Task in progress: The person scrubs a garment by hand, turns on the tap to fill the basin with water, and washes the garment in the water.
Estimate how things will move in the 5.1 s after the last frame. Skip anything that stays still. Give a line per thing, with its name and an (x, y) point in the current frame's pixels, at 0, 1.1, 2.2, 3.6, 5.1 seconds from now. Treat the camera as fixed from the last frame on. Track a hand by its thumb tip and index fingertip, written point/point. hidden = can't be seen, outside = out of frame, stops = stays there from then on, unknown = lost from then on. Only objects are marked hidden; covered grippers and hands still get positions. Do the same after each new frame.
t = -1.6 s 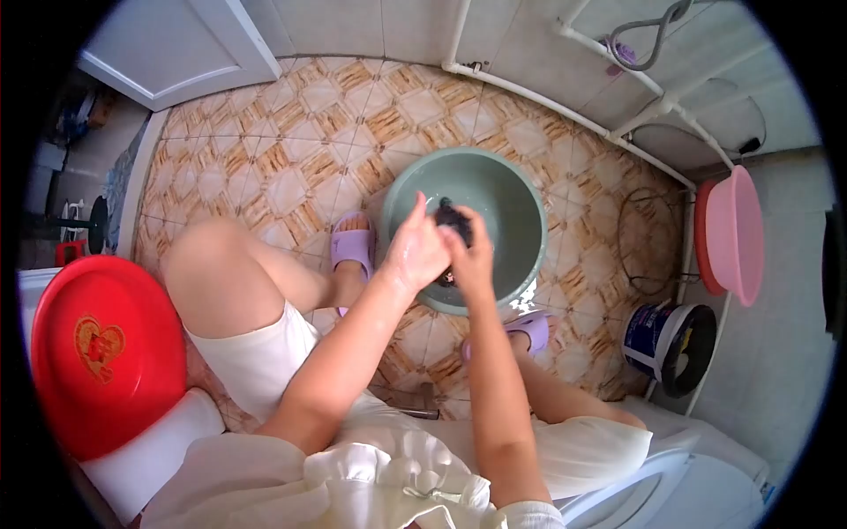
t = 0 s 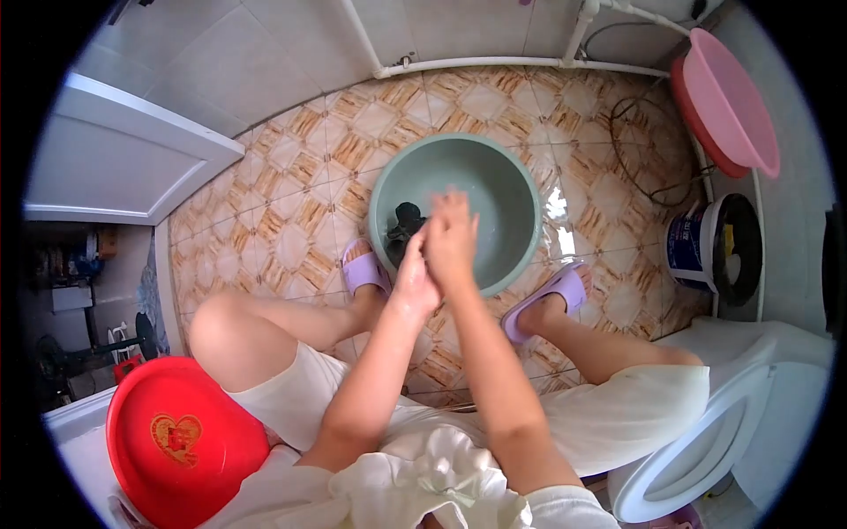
black garment with pink print: (408, 231) (425, 232) (439, 220) (436, 229) (427, 238)
left hand: (421, 227)/(448, 214) (438, 229)/(464, 219) (419, 217)/(461, 219) (460, 255)/(447, 219) (427, 244)/(440, 237)
right hand: (433, 219)/(440, 198) (445, 228)/(460, 201) (432, 235)/(441, 234) (455, 214)/(457, 204) (433, 228)/(435, 231)

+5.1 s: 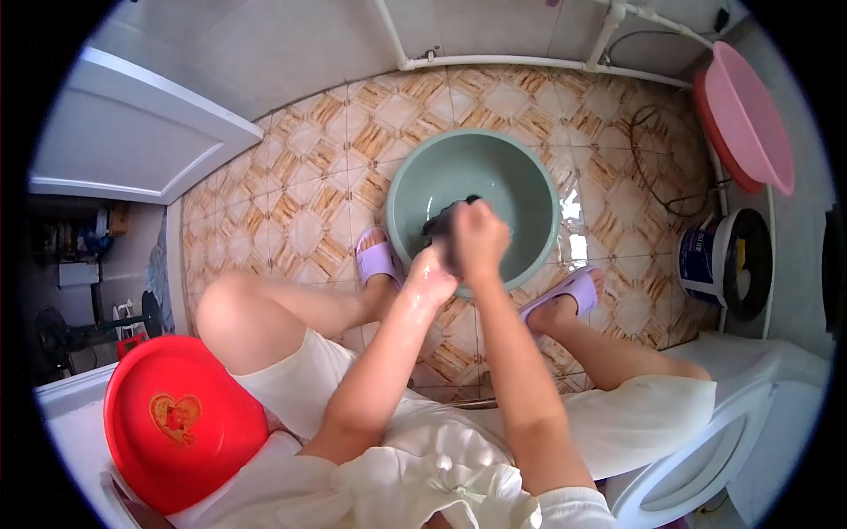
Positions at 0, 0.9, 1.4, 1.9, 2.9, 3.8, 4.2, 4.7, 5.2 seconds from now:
black garment with pink print: (446, 230) (480, 219) (455, 220) (453, 226) (442, 237) (444, 233) (449, 227) (443, 234) (443, 232)
left hand: (445, 236)/(458, 230) (429, 219)/(460, 205) (414, 221)/(452, 216) (442, 224)/(460, 215) (438, 218)/(463, 213) (434, 216)/(460, 205) (437, 214)/(467, 204) (441, 224)/(471, 218) (423, 230)/(430, 237)
right hand: (453, 220)/(455, 224) (443, 224)/(453, 198) (425, 246)/(435, 227) (462, 203)/(474, 207) (451, 216)/(469, 214) (455, 237)/(459, 227) (458, 230)/(467, 222) (444, 235)/(457, 228) (395, 248)/(408, 248)

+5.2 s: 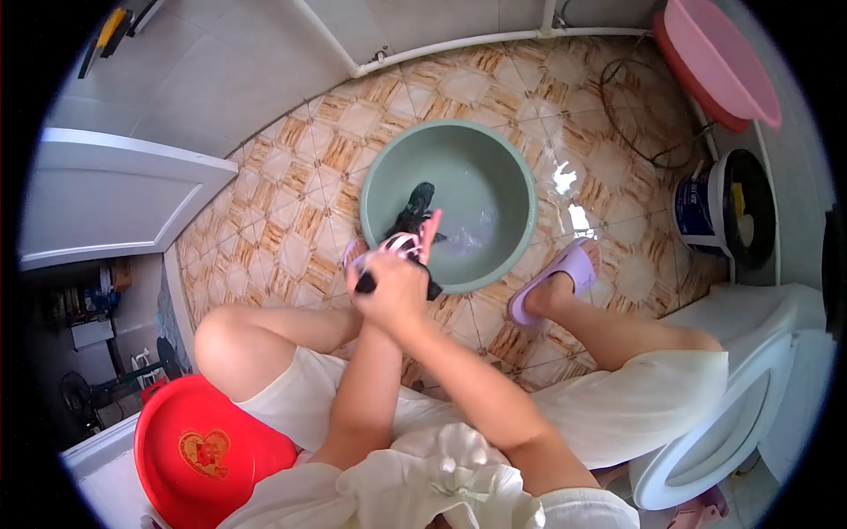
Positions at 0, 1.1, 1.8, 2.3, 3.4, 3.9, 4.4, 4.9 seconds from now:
black garment with pink print: (409, 235) (442, 225) (436, 233) (421, 228) (419, 225) (425, 228) (430, 226) (427, 235)
left hand: (391, 236)/(398, 242) (429, 247)/(432, 217) (411, 233)/(434, 226) (405, 229)/(439, 213) (410, 222)/(429, 207) (397, 217)/(424, 203) (414, 233)/(436, 219) (429, 240)/(446, 232)
right hand: (361, 261)/(375, 258) (475, 182)/(460, 182) (423, 238)/(425, 231) (395, 242)/(406, 237) (430, 238)/(429, 218) (405, 254)/(407, 230) (414, 236)/(425, 237) (450, 217)/(456, 218)

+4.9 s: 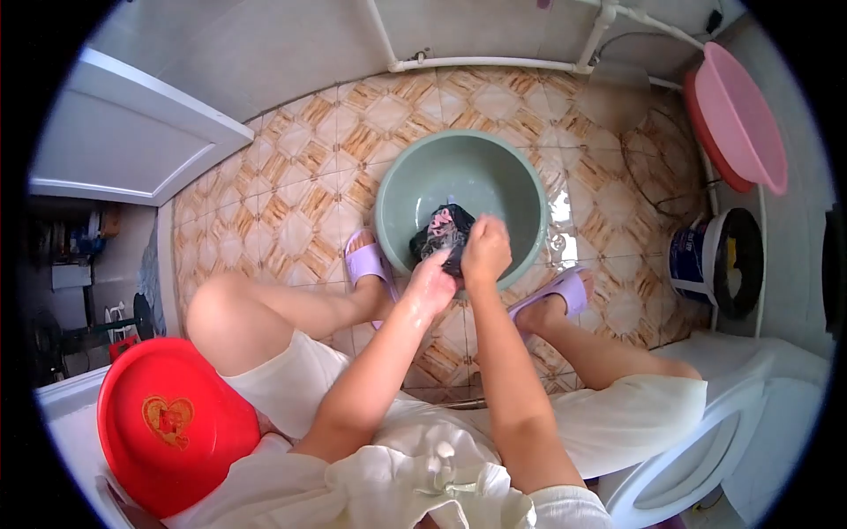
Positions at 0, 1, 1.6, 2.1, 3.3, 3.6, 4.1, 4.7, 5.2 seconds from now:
black garment with pink print: (443, 237) (454, 244) (447, 231) (452, 246) (436, 220) (446, 228) (450, 221) (443, 230) (462, 233)
left hand: (444, 241)/(460, 238) (444, 228)/(462, 223) (445, 252)/(456, 246) (445, 244)/(456, 235) (422, 233)/(446, 226) (434, 241)/(453, 232) (431, 232)/(458, 223) (450, 243)/(471, 239) (446, 235)/(445, 217)
right hand: (470, 224)/(474, 225) (466, 238)/(473, 236) (443, 240)/(449, 247) (468, 226)/(477, 229) (415, 246)/(430, 232) (453, 247)/(453, 232) (441, 249)/(447, 237) (473, 215)/(475, 227) (527, 221)/(504, 221)

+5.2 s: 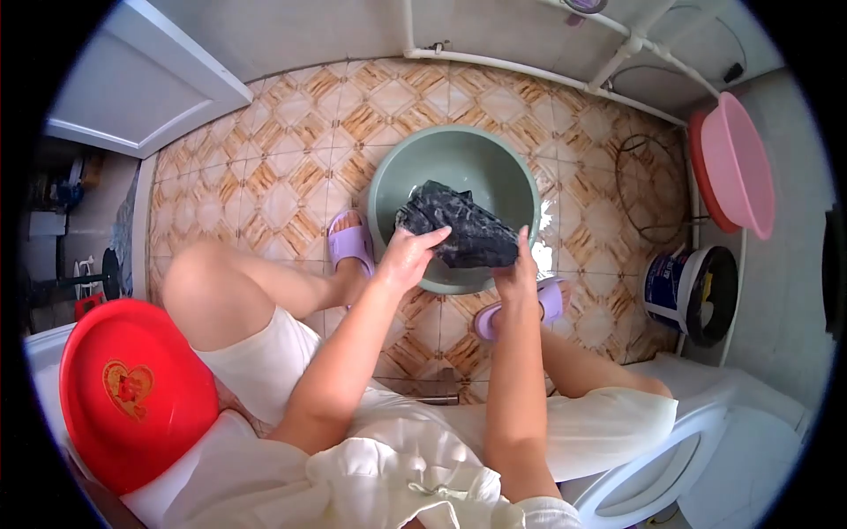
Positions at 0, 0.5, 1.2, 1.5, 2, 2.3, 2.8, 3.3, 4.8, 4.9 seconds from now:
black garment with pink print: (458, 229) (439, 233) (421, 219) (426, 216) (435, 233) (458, 235) (439, 235) (439, 238) (438, 214) (446, 215)
left hand: (446, 229)/(446, 210) (436, 240)/(447, 233) (421, 237)/(434, 227) (409, 234)/(423, 225) (441, 236)/(453, 227) (450, 254)/(463, 243) (428, 224)/(427, 234) (430, 216)/(435, 228) (402, 147)/(415, 149) (395, 149)/(409, 149)
right hand: (522, 226)/(499, 222) (473, 218)/(474, 234) (406, 238)/(413, 227) (408, 236)/(425, 222) (446, 220)/(465, 215) (508, 204)/(482, 203) (453, 206)/(467, 205) (438, 214)/(452, 218) (468, 231)/(463, 217) (489, 217)/(482, 208)

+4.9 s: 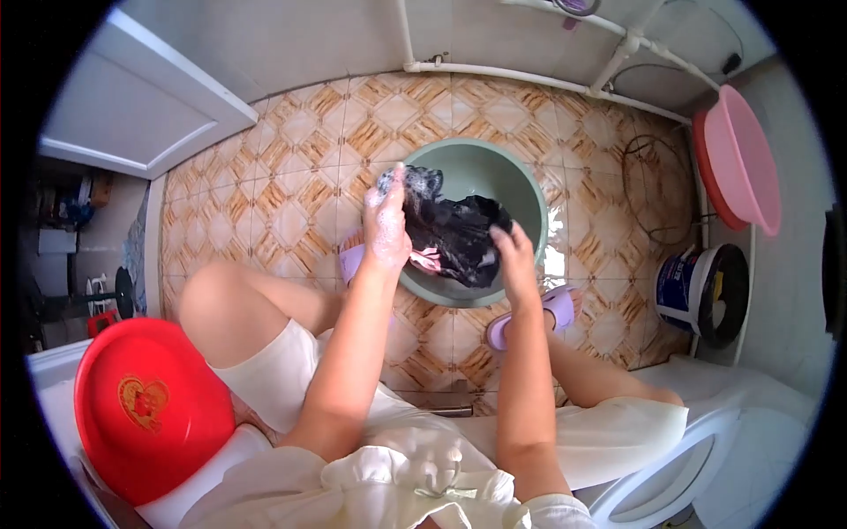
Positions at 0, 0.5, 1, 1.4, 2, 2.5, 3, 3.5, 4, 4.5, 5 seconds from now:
black garment with pink print: (453, 233) (448, 240) (471, 254) (459, 242) (466, 248) (464, 254) (471, 254) (444, 247) (459, 250) (484, 233) (465, 228)
left hand: (398, 170)/(412, 169) (438, 230)/(455, 230) (447, 223)/(468, 223) (444, 236)/(457, 207) (438, 243)/(451, 226) (440, 228)/(460, 223) (412, 219)/(440, 205) (426, 205)/(430, 228) (421, 233)/(415, 215) (428, 215)/(426, 205) (449, 205)/(455, 186)
right hand: (495, 231)/(489, 223) (442, 231)/(453, 227) (509, 217)/(516, 203) (468, 229)/(478, 221) (444, 229)/(455, 231) (458, 227)/(460, 217) (421, 242)/(425, 210) (467, 255)/(451, 228) (493, 275)/(495, 253) (569, 208)/(549, 208) (457, 221)/(471, 212)

